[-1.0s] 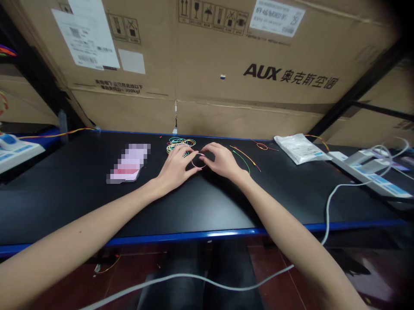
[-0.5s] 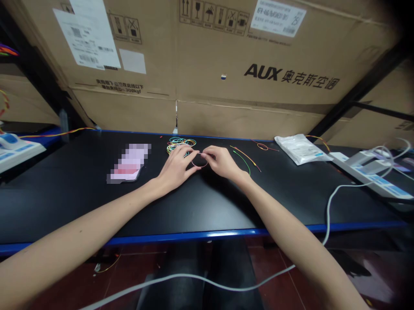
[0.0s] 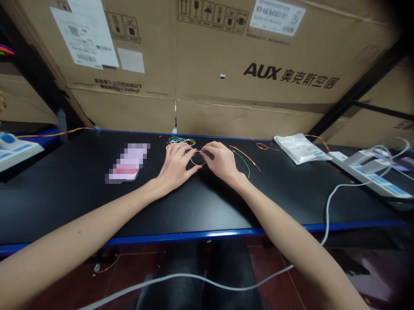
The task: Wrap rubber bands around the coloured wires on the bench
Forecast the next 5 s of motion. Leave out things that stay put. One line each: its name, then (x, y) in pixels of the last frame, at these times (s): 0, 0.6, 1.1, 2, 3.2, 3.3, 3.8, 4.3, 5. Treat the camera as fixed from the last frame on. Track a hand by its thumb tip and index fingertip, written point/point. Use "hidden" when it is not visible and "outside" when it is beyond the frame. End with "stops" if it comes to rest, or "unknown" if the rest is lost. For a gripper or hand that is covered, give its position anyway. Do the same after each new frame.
right hand: (202, 152)/(200, 154) (201, 153)/(200, 153) (200, 154)/(198, 159) (202, 156)/(198, 164) (202, 154)/(201, 156) (202, 154)/(201, 157) (199, 156)/(199, 152) (201, 156)/(201, 161) (200, 155)/(201, 160)

